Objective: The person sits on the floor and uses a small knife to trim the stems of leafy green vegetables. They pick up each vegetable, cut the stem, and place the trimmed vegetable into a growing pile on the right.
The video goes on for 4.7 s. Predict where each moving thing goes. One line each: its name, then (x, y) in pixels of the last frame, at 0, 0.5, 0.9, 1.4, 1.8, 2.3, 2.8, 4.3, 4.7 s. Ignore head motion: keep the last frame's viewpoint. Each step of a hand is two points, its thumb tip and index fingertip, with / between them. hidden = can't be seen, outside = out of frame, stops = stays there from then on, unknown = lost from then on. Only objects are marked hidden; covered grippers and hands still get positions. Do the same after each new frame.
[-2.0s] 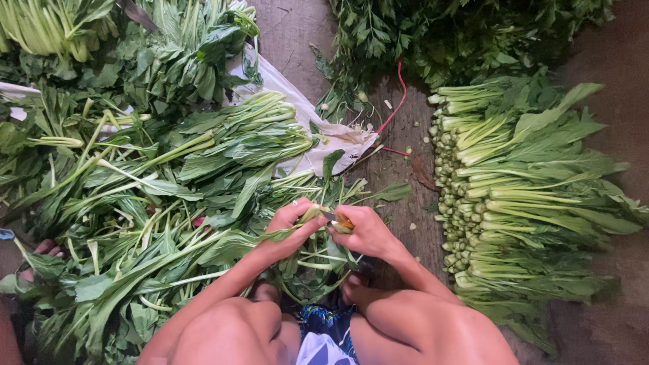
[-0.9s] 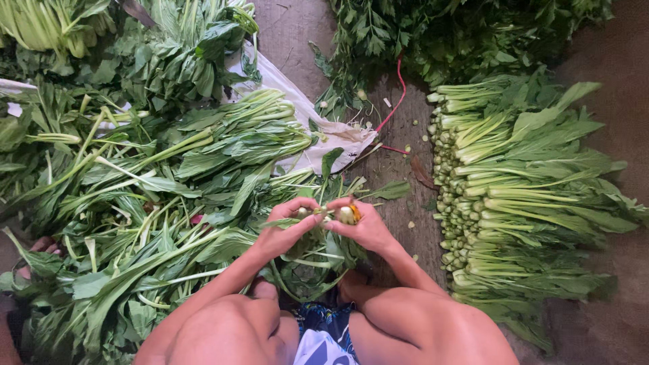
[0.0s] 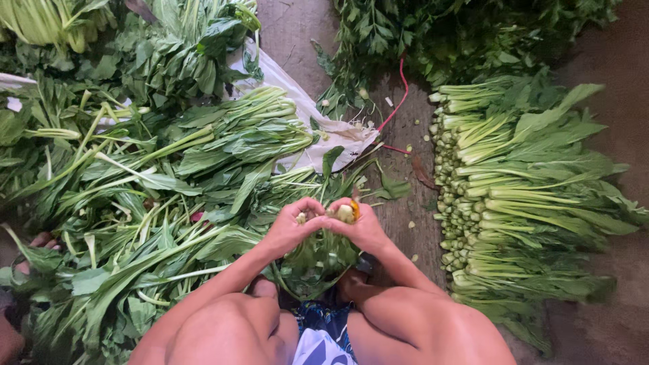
small knife with yellow handle: (355, 206) (368, 200) (380, 204) (343, 221) (340, 221) (340, 219) (354, 213) (457, 179) (414, 194)
bunch of trimmed leafy greens: (335, 233) (354, 224) (366, 223) (335, 240) (335, 241) (333, 238) (340, 236) (402, 199) (393, 203)
left hand: (327, 222)/(324, 214) (306, 216)/(310, 199) (314, 215)/(316, 203) (325, 222)/(320, 217) (325, 221)/(317, 216) (326, 223)/(319, 220) (337, 217)/(327, 213) (310, 161)/(300, 152) (329, 177)/(332, 158)
right hand: (326, 224)/(330, 216) (343, 208)/(346, 196) (352, 208)/(362, 194) (336, 234)/(346, 225) (338, 237)/(344, 226) (337, 233)/(344, 224) (332, 235)/(331, 222) (412, 187)/(414, 183) (380, 194)/(387, 191)

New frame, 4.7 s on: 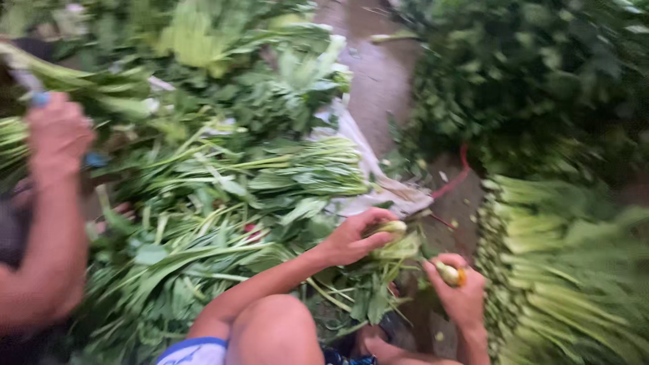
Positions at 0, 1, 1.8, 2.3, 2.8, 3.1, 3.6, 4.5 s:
small knife with yellow handle: (461, 276) (411, 276) (433, 275) (457, 275) (603, 345) (572, 333) (458, 285) (421, 281)
bunch of trimmed leafy greens: (438, 279) (392, 290) (391, 282) (403, 262) (494, 297) (467, 295) (445, 281) (403, 283)
left hand: (388, 236)/(394, 220) (395, 274)/(394, 260) (386, 257)/(389, 254) (393, 298)/(395, 288) (360, 273)/(344, 257) (369, 197)/(369, 184) (404, 243)/(406, 229) (403, 274)/(409, 265)
right hand: (427, 266)/(434, 265) (404, 283)/(413, 270) (398, 274)/(400, 266) (423, 264)/(426, 258) (567, 315)/(559, 307) (499, 302)/(517, 301) (430, 273)/(444, 269) (408, 285)/(418, 273)

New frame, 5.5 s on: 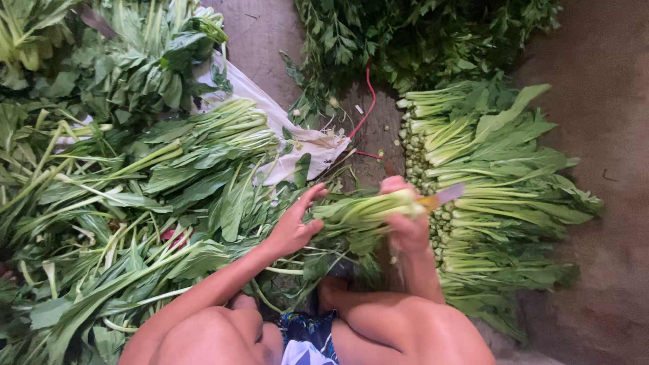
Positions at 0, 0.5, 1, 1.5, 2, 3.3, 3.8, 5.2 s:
small knife with yellow handle: (438, 198) (498, 214) (473, 196) (454, 182) (464, 160) (367, 220) (360, 220) (343, 206)
bunch of trimmed leafy greens: (365, 215) (408, 218) (641, 212) (520, 185) (476, 135) hidden hidden hidden
bundle of untrimmed leafy greens: (211, 145) (211, 145) (211, 145) (211, 145) (211, 145) (224, 186) (216, 186) (222, 186)
left hand: (326, 223)/(322, 183) (328, 271)/(321, 276) (311, 268)/(308, 274) (306, 267)/(308, 266) (281, 185)/(268, 158) (255, 215)/(258, 159) (264, 191)/(264, 178) (311, 228)/(312, 205)
right hand: (392, 220)/(389, 193) (485, 204)/(471, 191) (626, 187)/outside (443, 181)/(460, 163) (446, 143)/(455, 141) (359, 203)/(357, 200) (358, 200)/(350, 198) (328, 216)/(327, 217)

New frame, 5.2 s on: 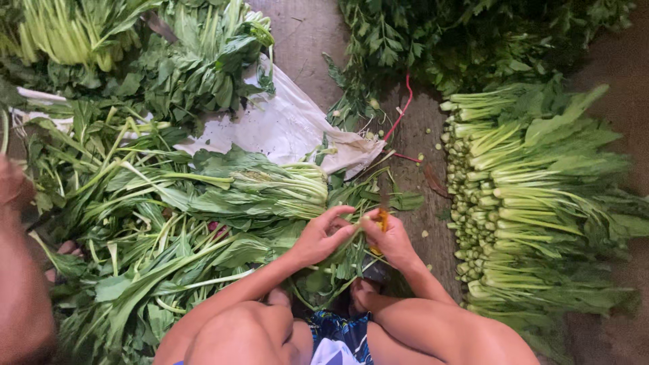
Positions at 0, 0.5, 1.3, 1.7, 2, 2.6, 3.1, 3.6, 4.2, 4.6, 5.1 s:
small knife with yellow handle: (383, 211) (422, 208) (367, 225) (353, 229) (350, 229) (373, 222) (364, 219) (396, 219) (469, 203) (431, 214) (404, 224)
bunch of trimmed leafy greens: (355, 243) (373, 255) (358, 251) (350, 247) (348, 246) (350, 242) (343, 233) (334, 216) (389, 209) (378, 262) (365, 262)
left hand: (351, 231)/(353, 208) (316, 213)/(321, 181) (342, 230)/(329, 203) (346, 237)/(336, 209) (346, 238)/(340, 215) (341, 225)/(340, 202) (339, 221)/(336, 208) (247, 212)/(236, 204) (263, 215)/(261, 200) (365, 227)/(369, 228) (360, 238)/(358, 247)
right hand: (367, 220)/(367, 221) (401, 213)/(405, 218) (358, 228)/(370, 232) (353, 238)/(363, 231) (350, 236)/(360, 229) (350, 234)/(357, 231) (338, 232)/(341, 216) (377, 217)/(377, 205) (443, 212)/(437, 203) (429, 231)/(408, 219) (388, 252)/(377, 241)

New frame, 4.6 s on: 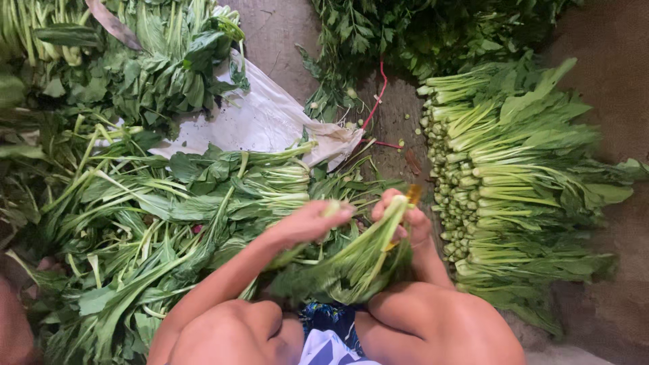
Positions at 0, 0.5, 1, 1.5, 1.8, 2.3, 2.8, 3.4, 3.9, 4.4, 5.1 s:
small knife with yellow handle: (412, 196) (386, 208) (562, 208) (350, 218) (347, 221) (372, 208) (370, 207) (460, 190) (501, 194) (388, 210) (350, 216)
bunch of trimmed leafy greens: (363, 248) (352, 250) (474, 214) (348, 232) (350, 234) (362, 224) (352, 225) (395, 228) (423, 218) (376, 218) (350, 231)
left hand: (348, 215)/(353, 215) (345, 227)/(345, 236) (314, 214)/(307, 206) (332, 224)/(327, 213) (335, 226)/(331, 212) (322, 208)/(327, 204) (330, 219)/(337, 204) (301, 202)/(296, 185) (294, 229)/(294, 214) (316, 221)/(314, 205) (331, 226)/(331, 220)
right hand: (411, 213)/(390, 203) (373, 238)/(362, 228) (507, 198)/(512, 199) (347, 232)/(352, 218) (346, 235)/(347, 220) (348, 227)/(352, 216) (346, 225)/(348, 218) (422, 215)/(418, 194) (450, 209)/(455, 192) (362, 217)/(367, 205) (340, 227)/(346, 210)

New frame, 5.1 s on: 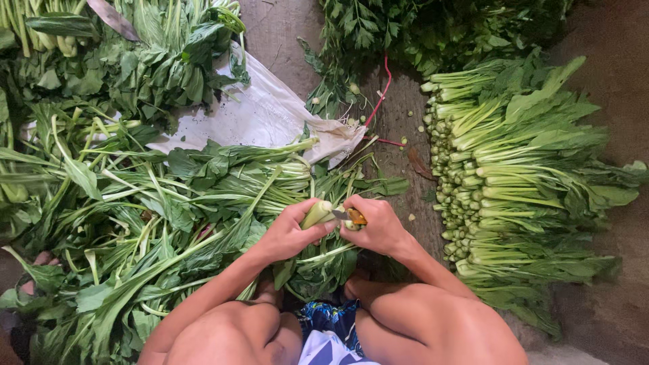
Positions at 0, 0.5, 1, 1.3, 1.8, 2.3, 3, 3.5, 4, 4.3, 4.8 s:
small knife with yellow handle: (351, 216) (373, 203) (370, 200) (445, 186) (349, 214) (342, 213) (432, 186) (376, 199) (565, 211) outside (489, 165)
bunch of trimmed leafy greens: (351, 231) (363, 216) (351, 217) (374, 203) (350, 226) (348, 226) (389, 220) (353, 218) (405, 230) outside (557, 158)
left hand: (332, 226)/(332, 220) (329, 228)/(327, 213) (336, 226)/(330, 211) (318, 214)/(311, 196) (331, 220)/(325, 201) (336, 222)/(332, 204) (289, 194)/(294, 170) (343, 203)/(337, 172) (325, 246)/(327, 248) (329, 247)/(330, 243) (326, 240)/(328, 240)
right hand: (341, 227)/(347, 210) (347, 222)/(350, 209) (345, 225)/(343, 214) (403, 194)/(408, 191) (343, 224)/(350, 211) (339, 227)/(348, 210) (393, 207)/(398, 201) (343, 229)/(337, 205) (514, 226)/(493, 199) outside (482, 159)/(496, 140)

